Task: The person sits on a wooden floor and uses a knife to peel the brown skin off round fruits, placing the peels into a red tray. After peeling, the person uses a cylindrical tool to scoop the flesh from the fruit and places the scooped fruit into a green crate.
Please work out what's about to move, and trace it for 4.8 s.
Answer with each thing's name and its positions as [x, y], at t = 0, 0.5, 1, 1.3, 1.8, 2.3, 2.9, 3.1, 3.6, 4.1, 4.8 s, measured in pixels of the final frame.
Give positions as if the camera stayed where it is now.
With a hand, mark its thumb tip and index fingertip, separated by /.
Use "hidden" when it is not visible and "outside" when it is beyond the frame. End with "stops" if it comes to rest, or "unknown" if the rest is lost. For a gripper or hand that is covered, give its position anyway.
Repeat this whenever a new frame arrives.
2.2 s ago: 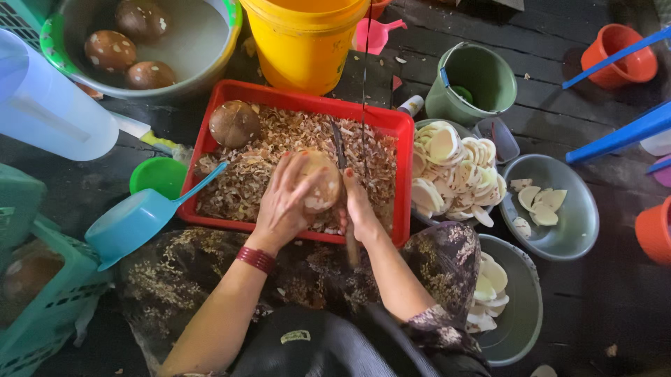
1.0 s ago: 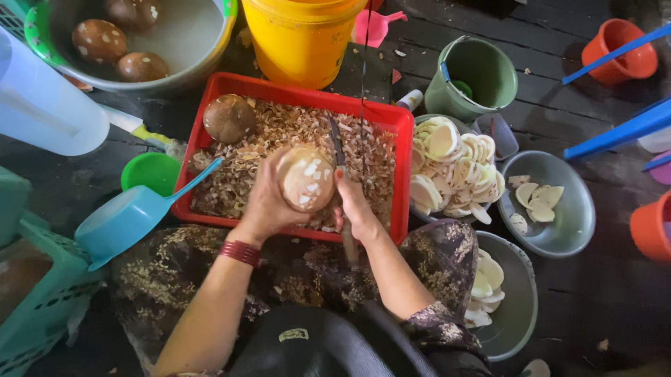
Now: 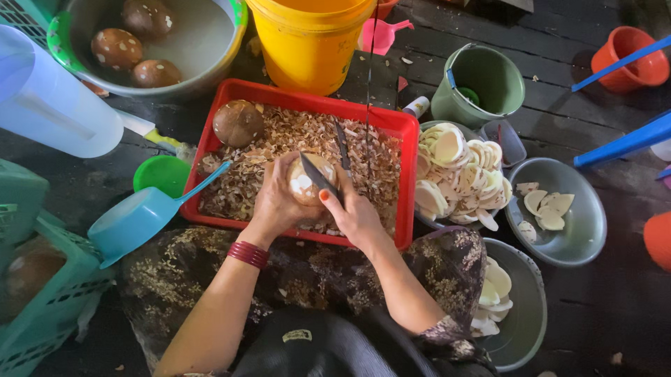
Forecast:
wooden-handled peeling knife: [331, 191] [345, 207] [354, 205] [349, 207] [338, 198] [329, 199] [346, 209] [344, 195] [338, 190] [356, 204] [349, 211]
left hand: [323, 210]/[296, 153] [321, 212]/[296, 153] [318, 221]/[286, 156] [318, 222]/[290, 155] [325, 213]/[298, 153] [322, 210]/[308, 149] [325, 221]/[294, 154] [327, 219]/[298, 155] [323, 223]/[312, 160] [316, 219]/[294, 158] [314, 221]/[280, 163]
right hand: [323, 190]/[338, 163] [343, 172]/[331, 194] [356, 173]/[335, 181] [349, 173]/[341, 200] [337, 183]/[328, 167] [319, 202]/[343, 167] [345, 179]/[332, 202] [337, 179]/[333, 183] [339, 177]/[336, 169] [362, 175]/[334, 175] [352, 175]/[339, 204]

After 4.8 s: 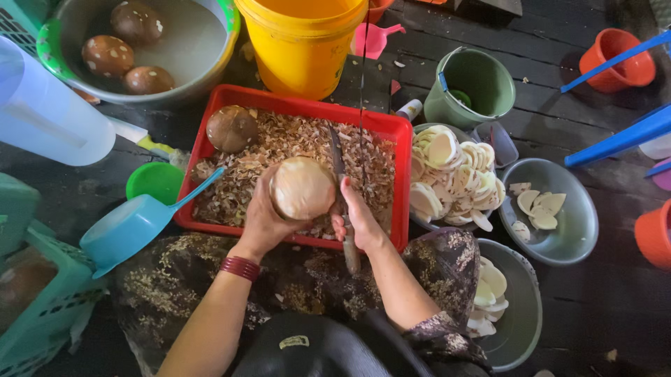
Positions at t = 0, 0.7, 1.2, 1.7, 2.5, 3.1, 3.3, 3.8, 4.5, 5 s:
wooden-handled peeling knife: [346, 213] [348, 205] [349, 206] [321, 204] [315, 183] [347, 212] [324, 198] [318, 209] [347, 205] [315, 204]
left hand: [311, 223]/[277, 165] [317, 224]/[274, 162] [317, 228]/[276, 162] [318, 220]/[282, 156] [323, 203]/[285, 157] [316, 220]/[293, 155] [317, 217]/[290, 155] [317, 205]/[288, 156] [329, 206]/[284, 160] [324, 209]/[299, 151]
right hand: [348, 177]/[336, 206] [341, 176]/[331, 173] [350, 177]/[331, 181] [317, 205]/[334, 165] [311, 181]/[331, 165] [342, 178]/[330, 180] [322, 197]/[338, 166] [307, 217]/[335, 170] [338, 174]/[339, 163] [304, 208]/[336, 165]

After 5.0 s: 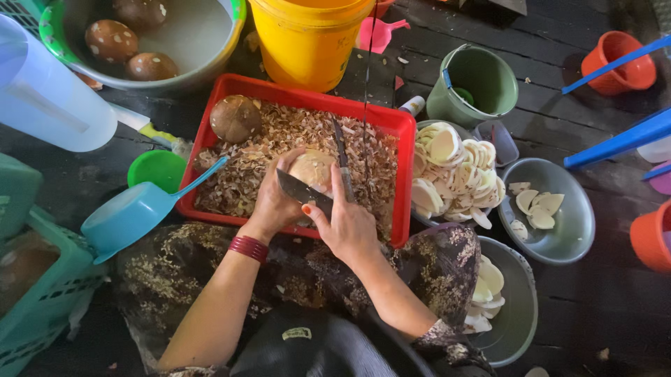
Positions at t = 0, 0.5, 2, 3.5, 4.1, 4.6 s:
wooden-handled peeling knife: [318, 200] [323, 191] [324, 183] [350, 194] [331, 172] [325, 184]
right hand: [307, 204]/[340, 162] [314, 195]/[343, 167] [319, 188]/[344, 161] [341, 159]/[332, 169] [326, 172]/[344, 170] [323, 187]/[346, 163]

